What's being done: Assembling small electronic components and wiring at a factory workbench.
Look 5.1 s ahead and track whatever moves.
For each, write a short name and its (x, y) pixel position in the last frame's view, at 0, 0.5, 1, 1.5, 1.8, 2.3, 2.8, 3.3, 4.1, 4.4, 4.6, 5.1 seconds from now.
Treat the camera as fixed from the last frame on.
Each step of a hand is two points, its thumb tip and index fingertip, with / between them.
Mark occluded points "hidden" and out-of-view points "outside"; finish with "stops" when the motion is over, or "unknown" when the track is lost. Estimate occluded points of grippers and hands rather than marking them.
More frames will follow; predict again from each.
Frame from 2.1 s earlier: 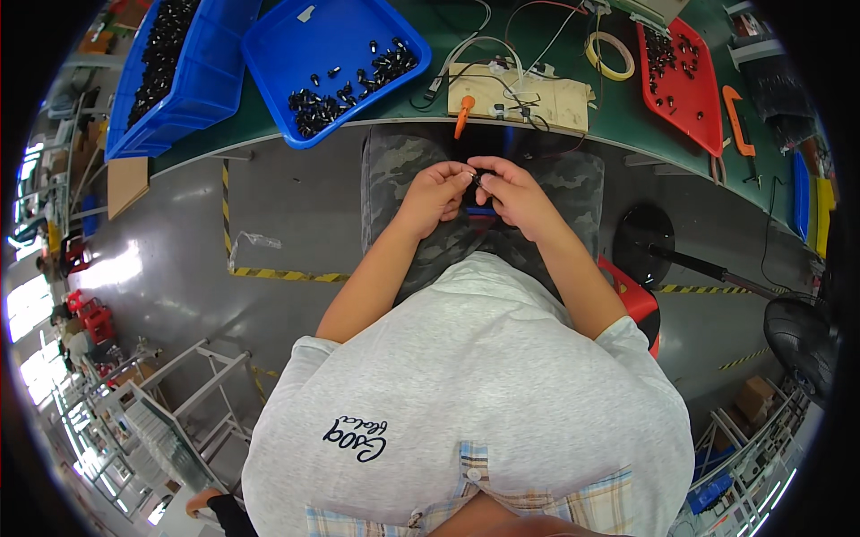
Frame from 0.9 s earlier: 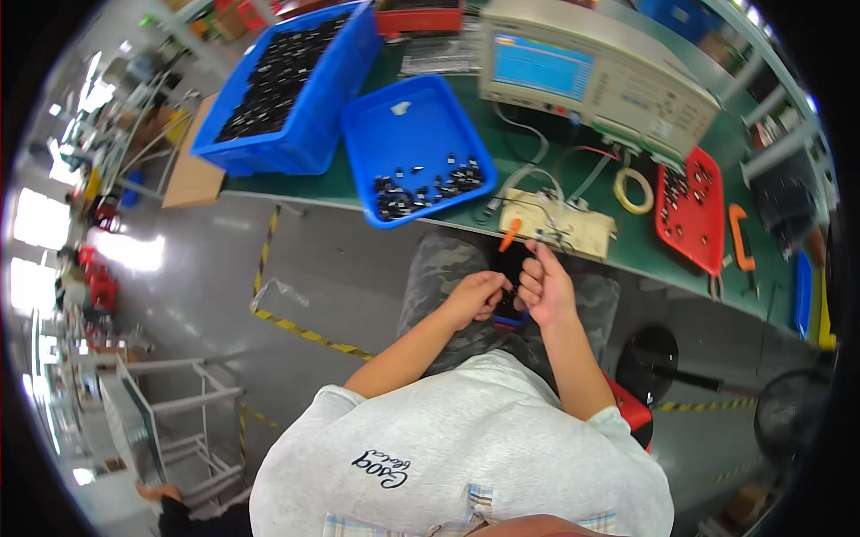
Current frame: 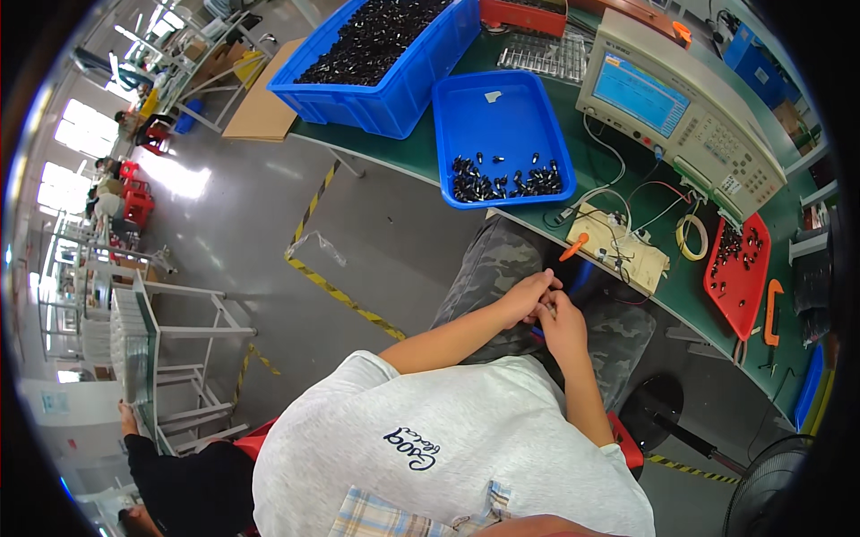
small black component: hidden (566, 294) (560, 297) (563, 298) (597, 260) (598, 264) (590, 268) hidden hidden hidden hidden hidden
small black component: hidden hidden hidden hidden hidden hidden hidden hidden (555, 298) (557, 298) (558, 301) (594, 268)
left hand: (548, 269)/(560, 289) (560, 285)/(556, 300) (556, 287)/(552, 298) (559, 295)/(553, 304) (556, 283)/(560, 299) (559, 290)/(553, 303) (550, 274)/(557, 297) (544, 259)/(562, 285) (557, 283)/(549, 299) (559, 290)/(555, 304) (559, 292)/(553, 306) (556, 280)/(554, 309)
right hand: (541, 304)/(547, 301) (561, 294)/(568, 287) (565, 305)/(567, 282) (564, 304)/(564, 288) (595, 267)/(585, 266) (602, 264)/(593, 264) (595, 275)/(585, 272) (532, 314)/(537, 300) (562, 303)/(568, 279) (559, 308)/(560, 288) (557, 310)/(553, 296) (589, 274)/(577, 271)

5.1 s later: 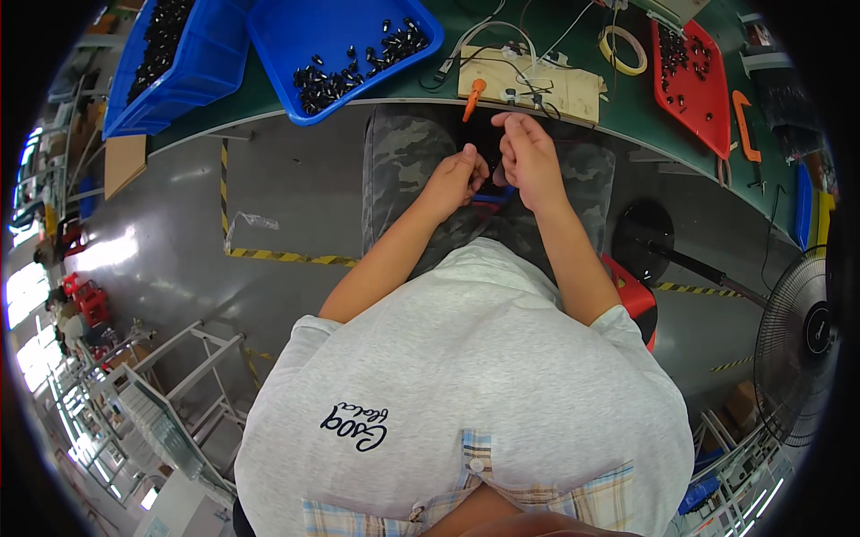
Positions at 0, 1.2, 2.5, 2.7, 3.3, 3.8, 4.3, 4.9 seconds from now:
small black component: (508, 115) (518, 99) hidden hidden hidden hidden hidden hidden
small black component: hidden hidden hidden hidden (479, 163) (491, 167) (506, 105) (505, 109)
left hand: (470, 145)/(484, 177) (474, 136)/(494, 174) (467, 144)/(481, 144) (451, 139)/(471, 145) (469, 149)/(472, 169) (481, 162)/(483, 173) (458, 140)/(486, 166) (462, 142)/(486, 169)
right hand: (505, 125)/(490, 126) (527, 100)/(508, 102) (468, 169)/(467, 155) (464, 171)/(466, 160) (492, 163)/(482, 136) (489, 175)/(475, 158) (510, 112)/(496, 115) (509, 115)/(496, 122)

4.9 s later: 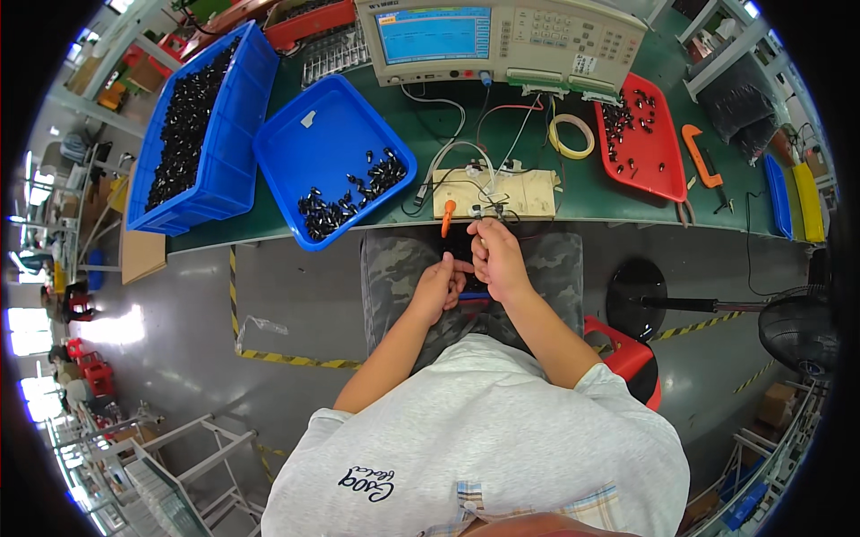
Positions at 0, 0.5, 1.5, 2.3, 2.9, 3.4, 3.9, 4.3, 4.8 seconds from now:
small black component: hidden hidden hidden hidden (464, 260) (462, 258) (462, 269) (469, 267) (479, 216)
left hand: (447, 251)/(470, 271) (450, 252)/(468, 271) (428, 244)/(463, 256) (433, 241)/(462, 252) (454, 255)/(459, 268) (452, 253)/(454, 264) (453, 254)/(454, 264) (461, 258)/(458, 269) (448, 248)/(465, 264)
right hand: (481, 223)/(471, 231) (482, 219)/(470, 224) (461, 268)/(462, 252) (451, 303)/(449, 294) (463, 268)/(462, 260) (467, 266)/(463, 254) (469, 274)/(463, 245) (474, 274)/(470, 248) (479, 223)/(470, 225)

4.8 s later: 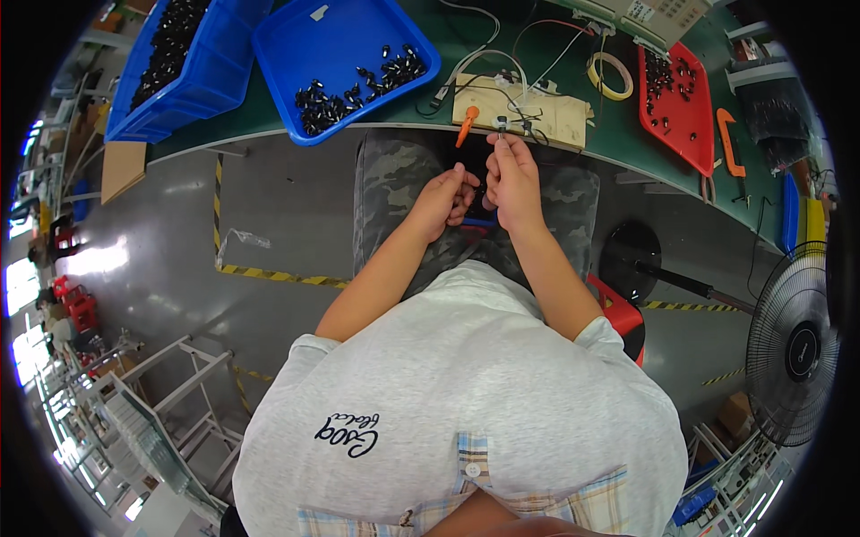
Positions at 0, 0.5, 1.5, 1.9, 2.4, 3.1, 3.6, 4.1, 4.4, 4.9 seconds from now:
small black component: hidden hidden hidden hidden (477, 181) (472, 187) (472, 186) (501, 134) stops
left hand: (459, 163)/(474, 184) (460, 167)/(474, 186) (439, 155)/(463, 163) (453, 162)/(471, 168) (466, 179)/(477, 189) (462, 175)/(462, 182) (467, 173)/(465, 182) (462, 167)/(473, 185) stops
right hand: (500, 141)/(489, 142) (507, 139)/(492, 138) (457, 207)/(456, 195) (462, 207)/(458, 193) (480, 187)/(477, 176) (477, 198)/(475, 168) (478, 196)/(480, 163) (503, 143)/(492, 142) stops

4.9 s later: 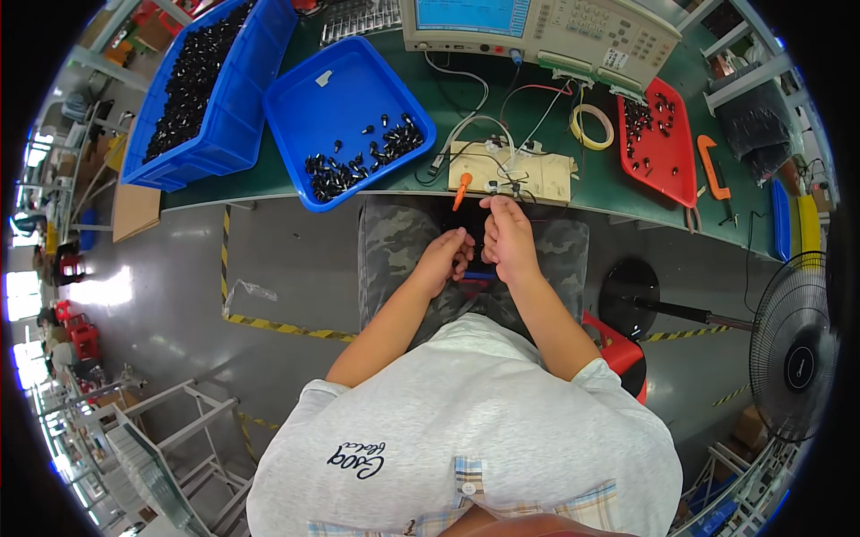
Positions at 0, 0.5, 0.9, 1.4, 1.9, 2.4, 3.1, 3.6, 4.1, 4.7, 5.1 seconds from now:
small black component: hidden hidden hidden hidden hidden (476, 233) (471, 240) (473, 231) (491, 194) (488, 193) hidden
left hand: (462, 229)/(470, 244) (463, 231)/(471, 244) (464, 230)/(471, 244) (459, 228)/(469, 242) (456, 226)/(464, 225) (466, 233)/(481, 240) (462, 232)/(469, 235) (468, 234)/(475, 243) (459, 226)/(477, 239) (448, 230)/(460, 231) (370, 188)/(352, 165)

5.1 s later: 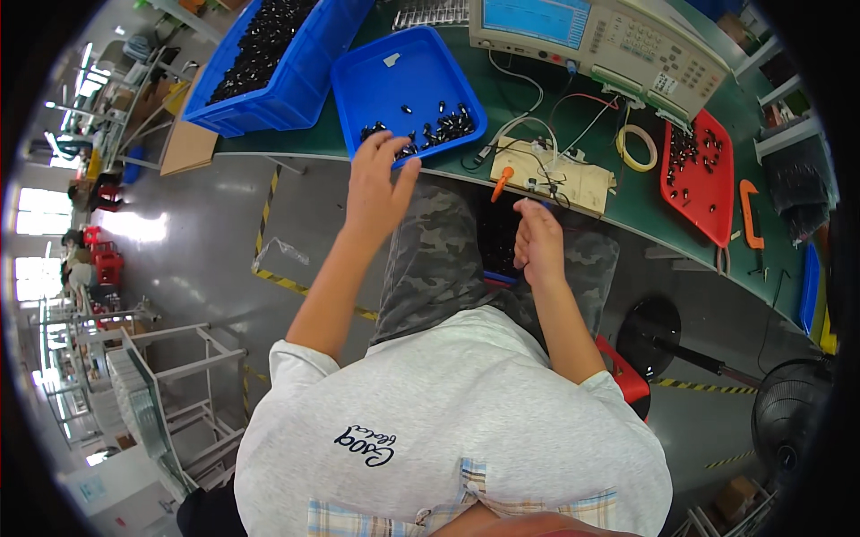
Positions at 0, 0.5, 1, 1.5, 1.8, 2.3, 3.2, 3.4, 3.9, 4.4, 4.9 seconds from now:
handful of small black components: hidden hidden hidden hidden hidden hidden hidden hidden hidden (353, 98) (369, 113)
left hand: (416, 165)/(402, 141) (438, 136)/(402, 117) (436, 141)/(416, 127) (431, 143)/(408, 117) (442, 150)/(423, 117) (447, 154)/(430, 148) (406, 125)/(396, 146) (399, 118)/(389, 141) (419, 109)/(399, 125) (328, 71)/(347, 80) (366, 77)/(374, 80)
right hand: (527, 204)/(516, 208) (493, 223)/(502, 218) (489, 226)/(492, 227) (489, 228)/(492, 230) (489, 228)/(492, 232) (489, 229)/(492, 233) (489, 230)/(491, 234) (489, 229)/(491, 233) (486, 231)/(489, 235) (478, 233)/(480, 234) (473, 232)/(475, 232)

